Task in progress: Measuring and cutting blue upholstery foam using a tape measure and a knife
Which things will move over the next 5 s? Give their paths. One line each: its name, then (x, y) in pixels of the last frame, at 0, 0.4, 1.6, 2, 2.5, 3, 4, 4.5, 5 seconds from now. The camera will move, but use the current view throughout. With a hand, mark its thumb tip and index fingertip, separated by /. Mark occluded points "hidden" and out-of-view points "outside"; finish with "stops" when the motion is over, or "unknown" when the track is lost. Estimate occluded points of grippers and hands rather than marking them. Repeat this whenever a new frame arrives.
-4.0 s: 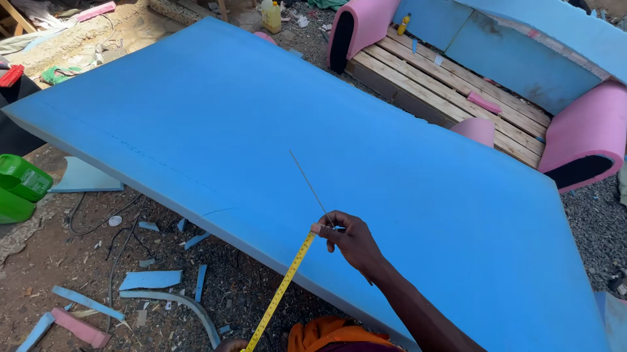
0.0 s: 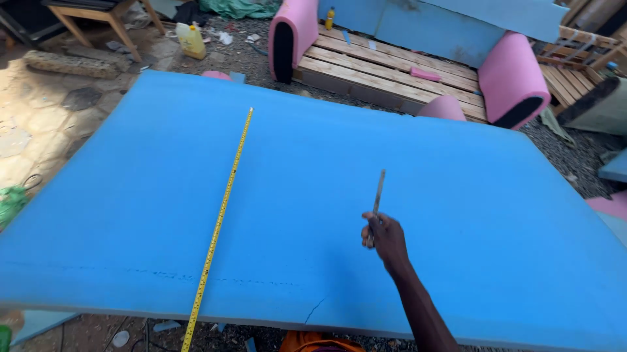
yellow tape measure: hidden (187, 283) (149, 141) (140, 144) (112, 166) (100, 207) (85, 201) (84, 198) (72, 198)
long thin knife: (377, 203) (256, 252) (274, 214) (264, 201) (238, 190) (123, 213) (104, 210) (115, 211) (106, 205)
right hand: (366, 213)/(360, 217) (281, 278)/(277, 287) (281, 242)/(276, 245) (273, 227)/(267, 232) (245, 211)/(244, 212) (138, 221)/(148, 227) (123, 209)/(119, 211) (131, 206)/(124, 209) (123, 213)/(117, 204)

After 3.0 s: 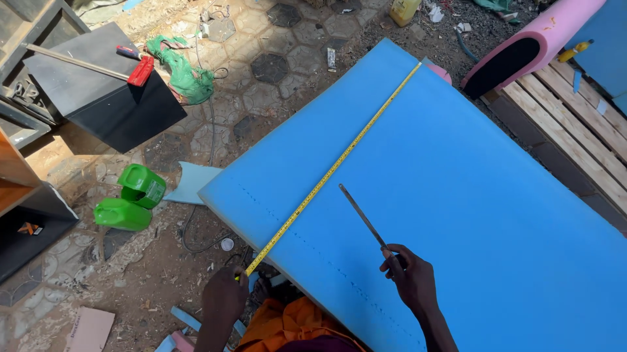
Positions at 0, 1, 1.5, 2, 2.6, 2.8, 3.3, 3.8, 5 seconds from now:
yellow tape measure: (323, 182) (317, 170) (317, 167) (312, 164) (280, 208) (244, 276) (253, 266) (279, 239) (287, 231)
long thin knife: (368, 225) (340, 199) (336, 196) (352, 203) (364, 214) (365, 198) (278, 216) (312, 181) (319, 178)
left hand: (242, 274)/(244, 278) (228, 260)/(230, 268) (226, 261)/(228, 266) (236, 262)/(239, 264) (213, 299)/(217, 305) (205, 322)/(209, 328) (243, 268)/(247, 273) (249, 272)/(249, 275) (261, 259)/(261, 258)
right hand: (387, 248)/(382, 251) (359, 211)/(350, 207) (354, 203)/(343, 198) (368, 225)/(361, 207) (373, 234)/(371, 224) (368, 212)/(362, 211) (275, 235)/(277, 239) (311, 196)/(312, 191) (320, 193)/(317, 193)

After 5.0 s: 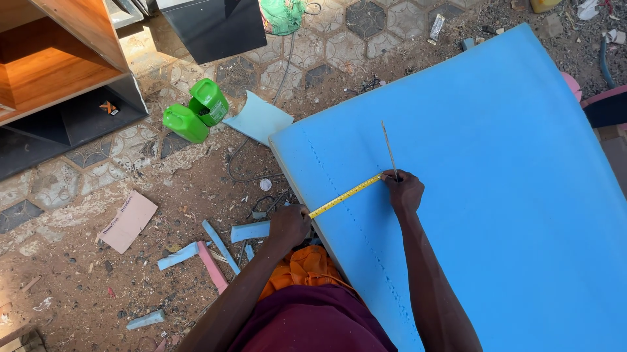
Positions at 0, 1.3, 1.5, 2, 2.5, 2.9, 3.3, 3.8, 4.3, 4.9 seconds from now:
yellow tape measure: (341, 198) (335, 193) (335, 196) (320, 159) (311, 139) (330, 171) (361, 226) (407, 308) outside outside
long thin knife: (392, 158) (377, 162) (375, 161) (357, 125) (347, 110) (365, 135) (399, 188) (445, 268) (497, 351) outside
left hand: (309, 216)/(308, 214) (298, 212)/(298, 212) (300, 213)/(299, 214) (284, 170)/(285, 171) (276, 154)/(278, 156) (295, 190)/(297, 190) (330, 251)/(331, 246) (373, 336)/(375, 329) outside outside
right hand: (387, 174)/(384, 173) (387, 174)/(381, 164) (382, 173)/(378, 164) (366, 135)/(357, 118) (355, 119)/(345, 105) (374, 144)/(364, 130) (407, 197)/(398, 184) (455, 277)/(444, 259) outside/(495, 344) outside

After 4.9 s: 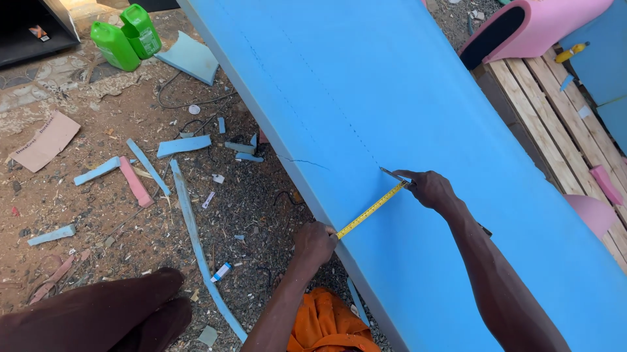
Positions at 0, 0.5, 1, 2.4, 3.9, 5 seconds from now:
yellow tape measure: (368, 212) (417, 289) outside outside (290, 264) (211, 29)
long thin knife: (397, 176) (445, 249) (507, 344) outside hidden (324, 62)
left hand: (335, 234)/(336, 234) (385, 319)/(385, 313) outside outside (292, 246)/(291, 241) (201, 13)/(212, 15)
right hand: (406, 186)/(396, 172) (458, 259)/(444, 243) outside/(506, 338) outside unknown

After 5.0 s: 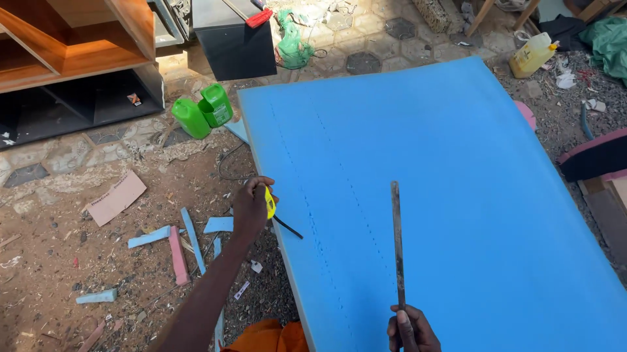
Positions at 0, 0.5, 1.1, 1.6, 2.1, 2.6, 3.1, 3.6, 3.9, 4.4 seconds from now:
yellow tape measure: (268, 202) (249, 101) (273, 100) hidden hidden hidden hidden hidden hidden (240, 96)
long thin knife: (399, 256) (355, 173) (309, 85) (316, 95) (324, 111) (328, 122) (340, 145) (356, 177) (345, 179) (353, 202)
large blue foam sheet: (431, 215) (431, 215) (431, 215) (431, 215) (431, 215) (431, 215) (392, 171) (387, 173) (385, 169) (393, 179)
left hand: (261, 186)/(273, 183) (263, 98)/(257, 102) (306, 97)/(290, 106) (306, 101)/(293, 107) (303, 94)/(294, 98) (302, 89)/(293, 92) (301, 93)/(282, 96) (292, 98)/(266, 93) (287, 95)/(260, 91) (276, 90)/(264, 92)
right hand: (398, 311)/(387, 308) (361, 209)/(354, 214) (323, 102)/(327, 107) (320, 104)/(327, 103) (330, 118)/(333, 120) (334, 129)/(337, 131) (343, 152)/(349, 153) (361, 187)/(366, 185) (349, 185)/(354, 189) (359, 212)/(363, 213)

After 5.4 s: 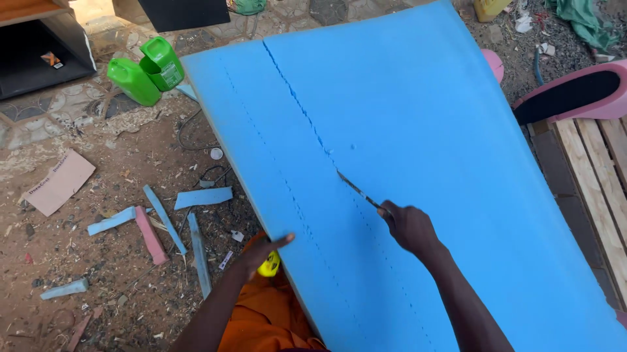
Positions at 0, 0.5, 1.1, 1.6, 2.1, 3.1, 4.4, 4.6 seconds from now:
yellow tape measure: (268, 263) outside (215, 337) (217, 339) (212, 342) (210, 345) outside outside
long thin knife: (361, 193) (358, 237) (299, 218) (313, 245) (326, 269) (363, 324) (381, 337) (389, 343)
large blue foam sheet: (402, 196) (369, 215) (340, 222) (350, 232) (354, 242) (380, 283) outside outside
left hand: (288, 240)/(282, 243) (266, 322)/(252, 293) (239, 316)/(236, 302) (235, 319)/(237, 306) (238, 320)/(232, 320) (226, 322)/(216, 303) outside outside
right hand: (381, 214)/(385, 215) (392, 272)/(385, 262) (306, 229)/(309, 220) (323, 258)/(324, 250) (342, 286)/(340, 275) (374, 338)/(376, 332) (400, 351)/(406, 349) outside

